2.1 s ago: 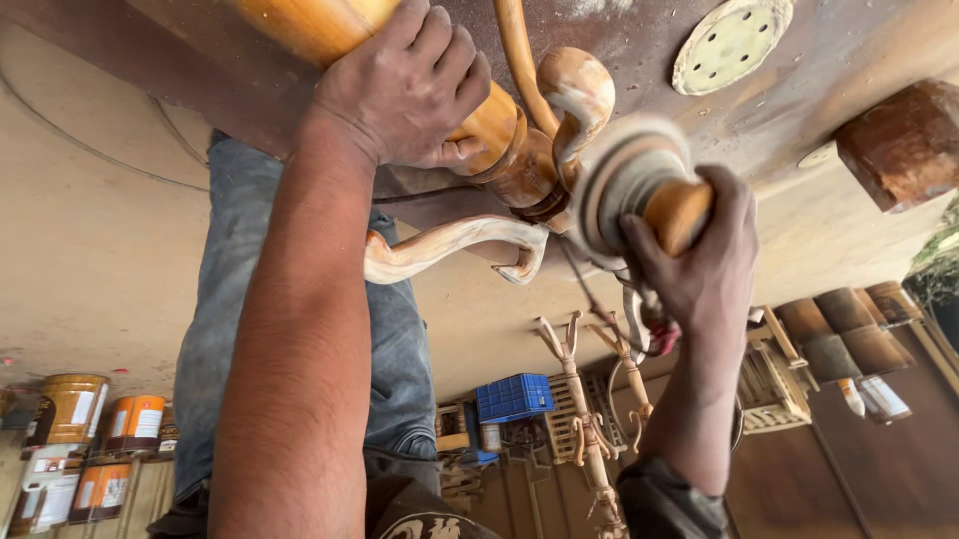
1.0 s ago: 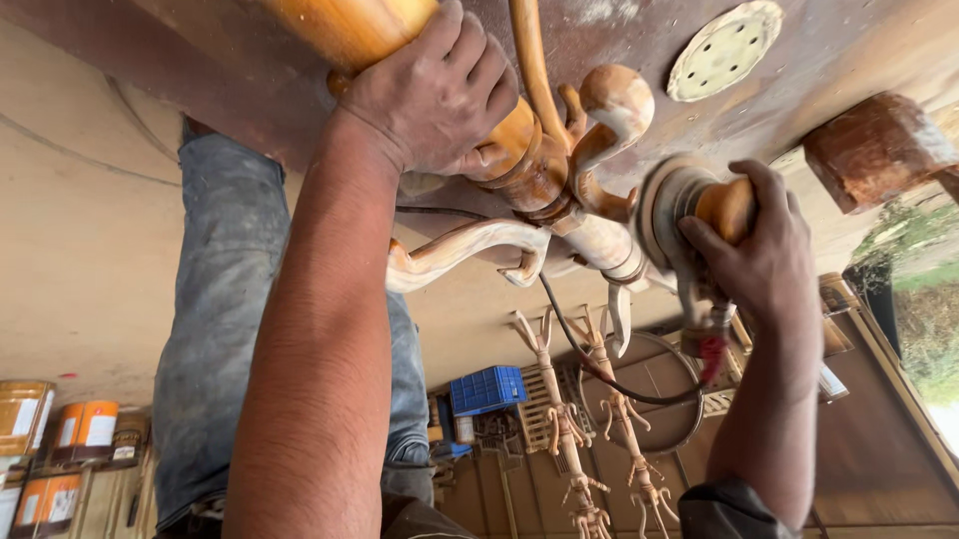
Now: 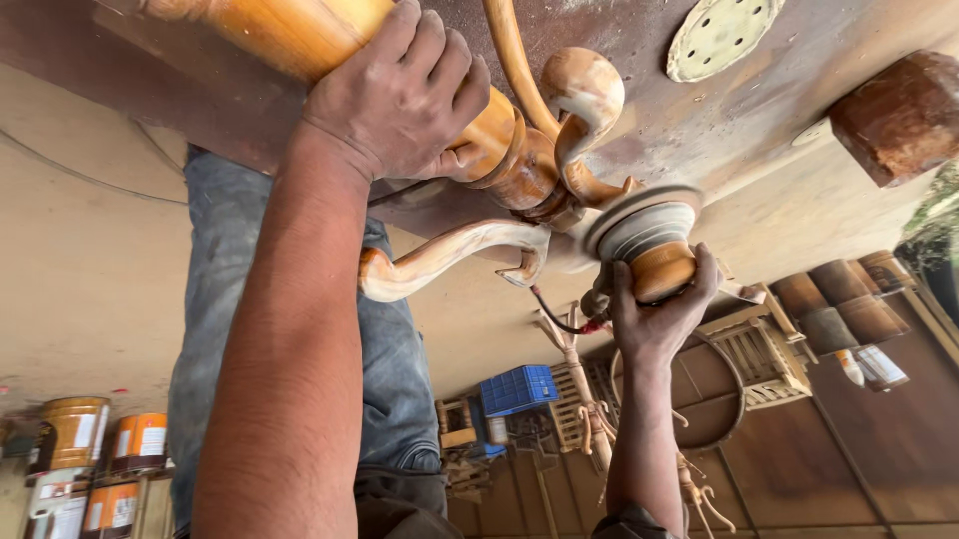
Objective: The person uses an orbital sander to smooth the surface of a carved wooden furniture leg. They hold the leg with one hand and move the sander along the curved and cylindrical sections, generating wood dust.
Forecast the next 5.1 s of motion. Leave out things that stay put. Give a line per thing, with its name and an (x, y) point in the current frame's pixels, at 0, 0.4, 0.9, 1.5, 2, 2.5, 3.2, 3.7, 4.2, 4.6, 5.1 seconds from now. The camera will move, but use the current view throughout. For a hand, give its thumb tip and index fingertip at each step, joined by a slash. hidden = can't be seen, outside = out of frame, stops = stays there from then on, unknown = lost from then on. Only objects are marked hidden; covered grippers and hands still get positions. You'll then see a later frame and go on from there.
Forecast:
orange and grey pneumatic orbital sander: (652, 247) (657, 260) (670, 245) (685, 260) (667, 221) (646, 203) (623, 230) (623, 233) (647, 220) (614, 205) (576, 236)
left hand: (469, 148)/(456, 56) (457, 153)/(453, 56) (452, 150)/(448, 60) (457, 137)/(443, 56) (447, 150)/(442, 61) (446, 148)/(429, 63) (441, 134)/(428, 52) (441, 137)/(432, 48) (411, 129)/(410, 49) (396, 103)/(390, 16) (384, 99)/(376, 9)
right hand: (623, 269)/(706, 254) (616, 262)/(689, 256) (616, 265)/(695, 245) (652, 265)/(737, 248) (660, 256)/(691, 194) (676, 209)/(665, 170) (636, 244)/(664, 224) (647, 254)/(646, 227) (611, 217)/(687, 241) (555, 215)/(637, 241) (601, 246)/(602, 208)

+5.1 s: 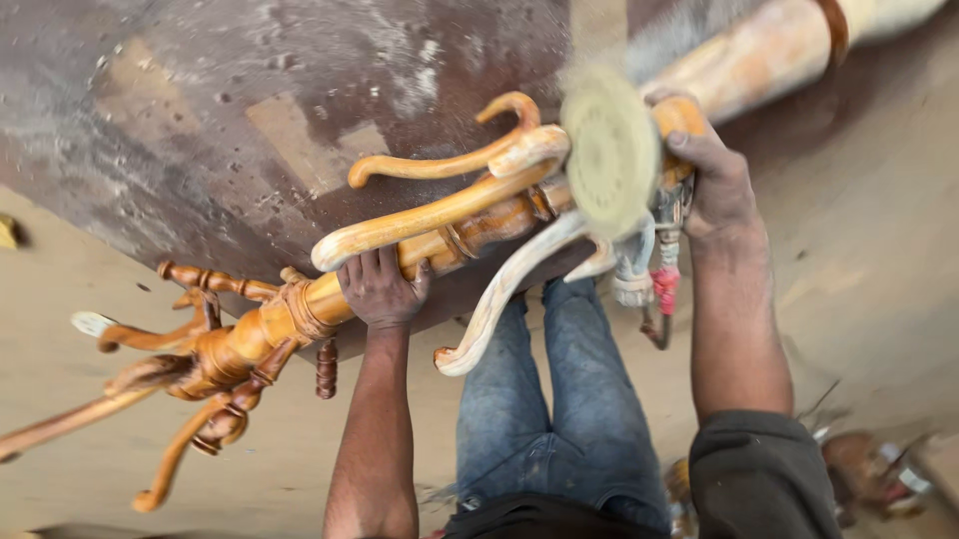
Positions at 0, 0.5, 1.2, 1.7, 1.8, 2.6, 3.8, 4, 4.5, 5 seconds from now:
orange and grey pneumatic orbital sander: (635, 153) (631, 111) (555, 139) (633, 105) (638, 120) (482, 172) (612, 78) (577, 116) (507, 150) (616, 42)
left hand: (426, 254)/(388, 231) (434, 251)/(396, 229) (439, 251)/(399, 226) (439, 253)/(399, 232) (441, 251)/(404, 233) (428, 251)/(390, 228) (445, 251)/(407, 228) (447, 250)/(408, 228) (442, 250)/(406, 227) (450, 248)/(408, 226)
right hand: (670, 128)/(644, 90) (655, 69)/(617, 60) (577, 162)/(615, 85) (671, 114)/(638, 85) (670, 125)/(649, 88) (471, 223)/(497, 165) (632, 79)/(610, 19) (580, 133)/(590, 32) (553, 185)/(520, 86) outside

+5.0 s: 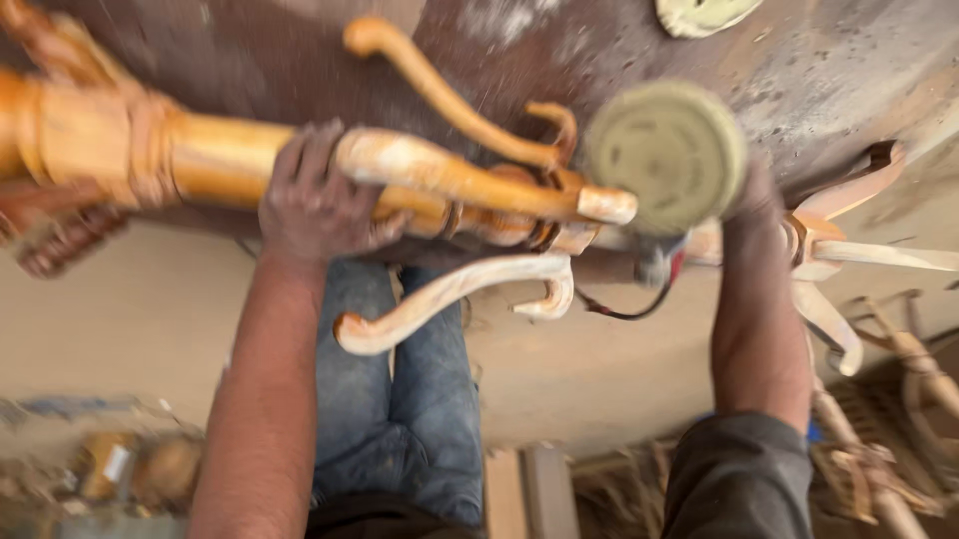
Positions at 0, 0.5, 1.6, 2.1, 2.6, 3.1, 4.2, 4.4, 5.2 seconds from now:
orange and grey pneumatic orbital sander: (668, 165) (670, 155) (721, 184) (725, 153) (723, 146) (756, 226) (726, 196) (690, 242) (514, 236)
left hand: (418, 207)/(378, 145) (424, 194)/(388, 151) (439, 207)/(397, 134) (438, 203)/(397, 134) (441, 198)/(397, 135) (440, 211)/(395, 142) (431, 208)/(388, 147) (424, 211)/(383, 150) (386, 192)/(365, 144)
right hand: (709, 138)/(668, 108) (675, 101)/(634, 125) (721, 163)/(738, 71) (723, 166)/(732, 66) (716, 152)/(760, 56) (747, 227)/(783, 161) (732, 208)/(772, 131) (704, 260)/(756, 194) (480, 290)/(565, 252)

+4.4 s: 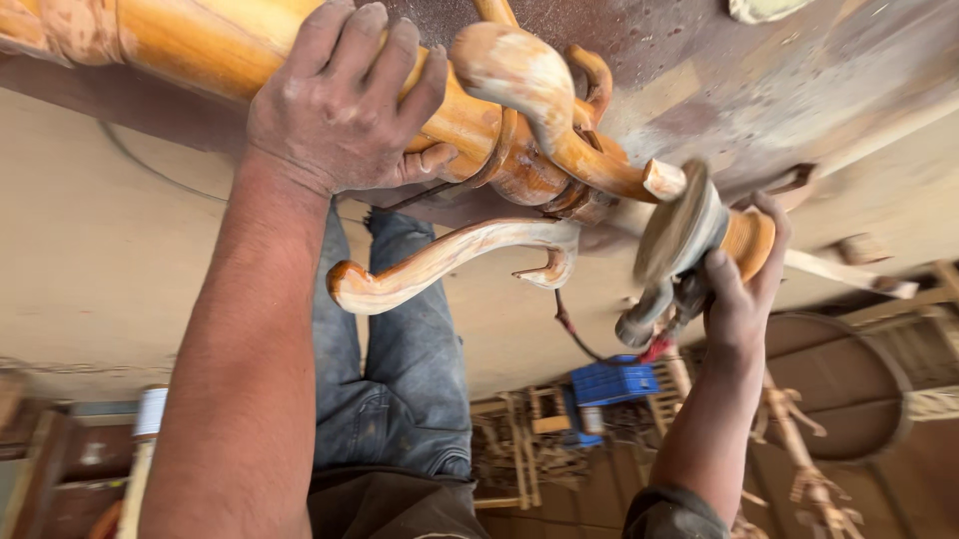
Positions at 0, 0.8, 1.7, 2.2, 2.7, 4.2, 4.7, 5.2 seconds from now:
orange and grey pneumatic orbital sander: (707, 232) (559, 198) (508, 198) (549, 216) (571, 130) (552, 204) (549, 171) (581, 150)
left hand: (441, 145)/(411, 56) (391, 112)/(380, 41) (297, 31)/outside (334, 85)/outside (341, 99)/(327, 4) (373, 106)/(348, 44) (378, 108)/(369, 34) (376, 111)/(367, 30)
right hand: (726, 253)/(776, 196) (506, 252)/(610, 225) (450, 204)/(545, 230) (487, 225)/(575, 239) (495, 185)/(617, 126) (490, 231)/(606, 211) (508, 236)/(613, 158) (546, 200)/(655, 72)

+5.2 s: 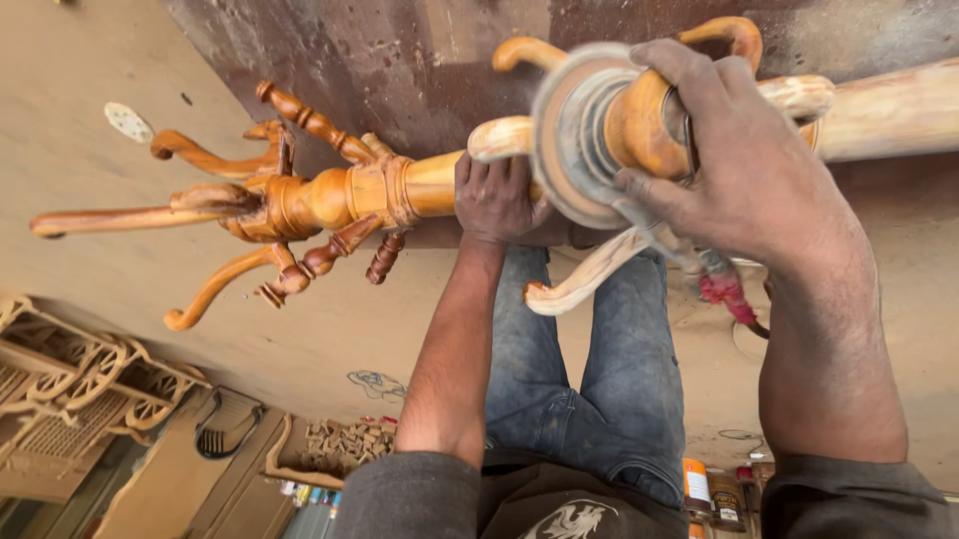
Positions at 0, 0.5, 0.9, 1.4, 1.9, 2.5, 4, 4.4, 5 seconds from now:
orange and grey pneumatic orbital sander: (622, 132) (548, 161) (650, 140) (631, 162) (658, 171) (652, 166) (634, 157) (676, 123) (746, 67)
left hand: (556, 178)/(529, 136) (546, 184)/(524, 144) (551, 176)/(540, 134) (553, 168)/(545, 126) (564, 156)/(548, 121) (564, 159)/(549, 125) (560, 170)/(546, 130) (565, 166)/(548, 131) (579, 160)/(556, 130)
right hand: (622, 182)/(645, 39) (567, 227)/(571, 154) (618, 193)/(682, 142) (639, 196)/(653, 184) (678, 204)/(664, 180) (667, 205)/(647, 176) (644, 193)/(697, 65) unknown

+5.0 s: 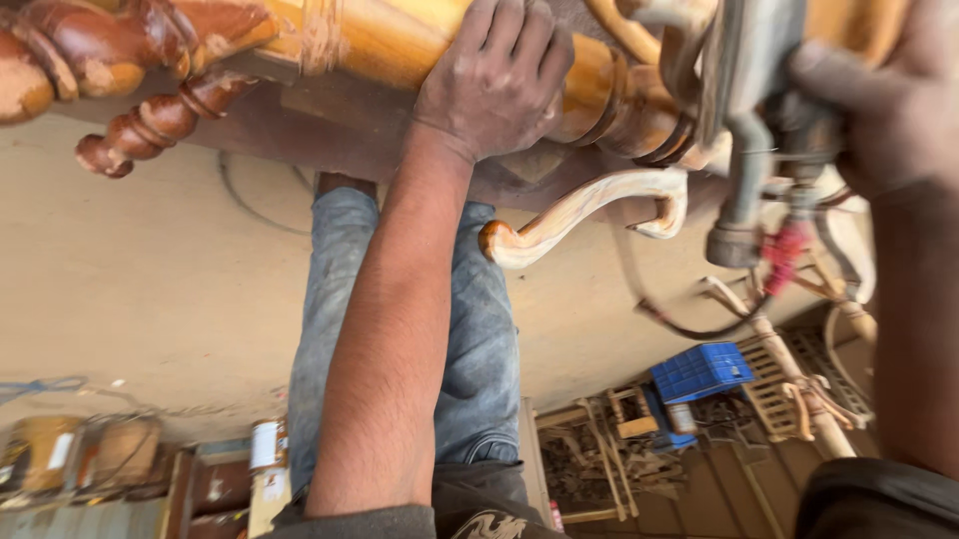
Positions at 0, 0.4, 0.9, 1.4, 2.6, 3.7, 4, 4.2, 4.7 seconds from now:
orange and grey pneumatic orbital sander: (787, 52) (826, 33) (857, 18) (755, 147) (698, 156) (371, 277) (340, 162) (392, 126) (363, 113)
left hand: (538, 80)/(538, 26) (558, 70)/(549, 38) (591, 69)/(581, 40) (575, 60)/(556, 27) (520, 79)/(524, 25) (263, 298)/(259, 240) (354, 275)/(317, 187) (376, 223)/(410, 136) (333, 193)/(357, 113)
right hand: (837, 43)/outside (853, 27)/(825, 61) (878, 38)/outside (754, 188)/(834, 96) (677, 189)/(771, 123) (339, 348)/(405, 309) (278, 262)/(371, 220) (302, 213)/(393, 185) (278, 181)/(369, 182)

